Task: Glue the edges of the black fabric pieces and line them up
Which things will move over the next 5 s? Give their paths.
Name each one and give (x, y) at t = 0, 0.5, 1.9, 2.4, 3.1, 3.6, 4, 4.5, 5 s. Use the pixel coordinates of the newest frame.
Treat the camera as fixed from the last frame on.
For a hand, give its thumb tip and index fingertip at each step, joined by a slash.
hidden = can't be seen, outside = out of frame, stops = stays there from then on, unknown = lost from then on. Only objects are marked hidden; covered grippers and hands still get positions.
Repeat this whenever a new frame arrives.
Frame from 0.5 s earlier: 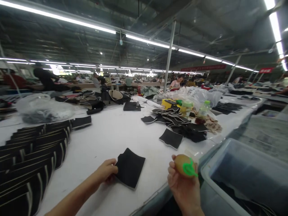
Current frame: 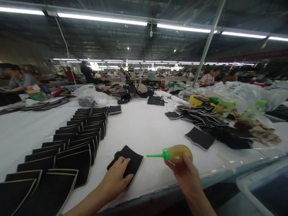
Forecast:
glue squeeze bottle with green nozzle: (177, 154) (174, 158) (155, 154) (156, 151) (155, 158) (151, 170) (153, 168) (154, 165) (157, 158)
left hand: (129, 171)/(130, 159) (132, 174)/(133, 166) (133, 160)/(138, 156) (131, 163)/(138, 154) stops
right hand: (183, 152)/(179, 147) (176, 155)/(176, 148) (148, 157)/(155, 143) (150, 154)/(157, 143) (150, 162)/(155, 149) (149, 171)/(153, 154) (149, 173)/(153, 155) (151, 171)/(155, 153) (154, 163)/(158, 148)

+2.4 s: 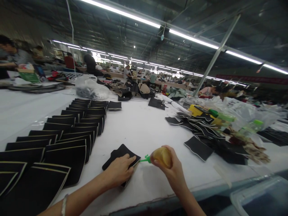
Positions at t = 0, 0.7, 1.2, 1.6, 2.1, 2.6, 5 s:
glue squeeze bottle with green nozzle: (161, 158) (160, 165) (155, 178) (158, 175) (159, 173) (161, 165) hidden
black fabric piece with pale edge: (121, 160) (121, 159) (122, 160) (122, 161) (121, 161) (121, 160) (114, 107)
left hand: (131, 166)/(137, 157) (132, 165)/(137, 158) (132, 166)/(137, 158) (132, 166)/(136, 156) (132, 165)/(136, 156) (132, 165)/(136, 157) (115, 103)/(115, 105)
right hand: (155, 160)/(162, 149) (155, 169)/(160, 155) (154, 179)/(158, 161) (154, 181)/(158, 161) (155, 179)/(159, 160) (158, 170)/(163, 154) unknown

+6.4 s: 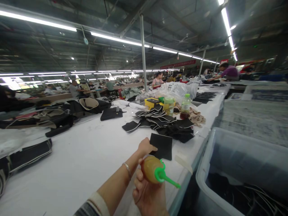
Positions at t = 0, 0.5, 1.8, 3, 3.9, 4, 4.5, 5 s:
glue squeeze bottle with green nozzle: (153, 170) (156, 170) (135, 174) (122, 187) outside outside outside outside
black fabric piece with pale edge: (161, 146) (140, 132) outside outside outside outside outside outside
left hand: (158, 150)/(152, 145) (136, 131)/(131, 133) outside outside outside outside outside outside
right hand: (152, 171)/(143, 163) (162, 162)/(145, 161) (142, 168)/(134, 164) (125, 185)/(122, 174) outside outside outside outside

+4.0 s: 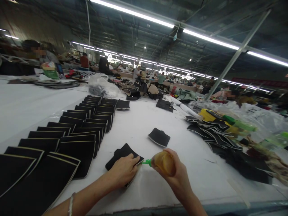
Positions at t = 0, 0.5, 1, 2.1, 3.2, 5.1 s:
glue squeeze bottle with green nozzle: (163, 163) (167, 158) (166, 163) (160, 177) (162, 177) (203, 153)
black fabric piece with pale edge: (125, 159) (124, 159) (124, 159) (125, 160) (124, 161) (133, 111)
left hand: (136, 164)/(142, 160) (136, 166)/(141, 157) (135, 167)/(141, 158) (135, 168)/(140, 157) (135, 167)/(140, 158) (127, 108)/(128, 109)
right hand: (156, 165)/(164, 150) (161, 159)/(168, 149) (162, 162)/(168, 151) (158, 178)/(162, 161) (159, 180)/(164, 163) (205, 153)/(193, 144)

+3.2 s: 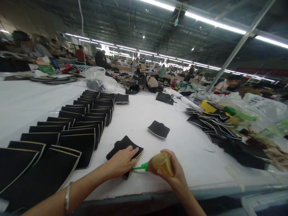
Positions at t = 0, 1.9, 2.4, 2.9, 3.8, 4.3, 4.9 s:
glue squeeze bottle with green nozzle: (160, 165) (202, 143) (201, 141) (200, 139) (202, 141) (197, 141) (188, 143)
black fabric piece with pale edge: (125, 152) (132, 105) (127, 102) (122, 99) stops
black fabric piece with pale edge: (158, 129) (158, 129) (158, 129) (158, 129) (130, 153) (129, 152) (128, 148)
left hand: (135, 157)/(140, 149) (126, 101)/(127, 103) unknown
right hand: (158, 168)/(162, 152) (204, 143)/(192, 134) unknown

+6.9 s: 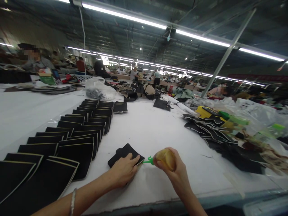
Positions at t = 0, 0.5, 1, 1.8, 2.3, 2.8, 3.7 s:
glue squeeze bottle with green nozzle: (165, 160) (160, 169) (160, 171) (159, 172) (165, 166) (165, 168) (165, 168)
right hand: (159, 160)/(165, 150) (157, 169)/(162, 156) (156, 173)/(161, 159) (156, 175)/(161, 159) (161, 169)/(166, 155) (161, 170)/(167, 155) (168, 166)/(166, 158)

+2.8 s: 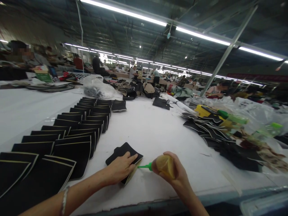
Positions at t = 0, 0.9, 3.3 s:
glue squeeze bottle with green nozzle: (164, 167) (164, 167) (192, 158)
left hand: (135, 163)/(138, 155) (134, 163)/(138, 154) (174, 149)/(172, 139)
right hand: (160, 169)/(165, 154) (166, 165)/(165, 157) (196, 156)/(184, 148)

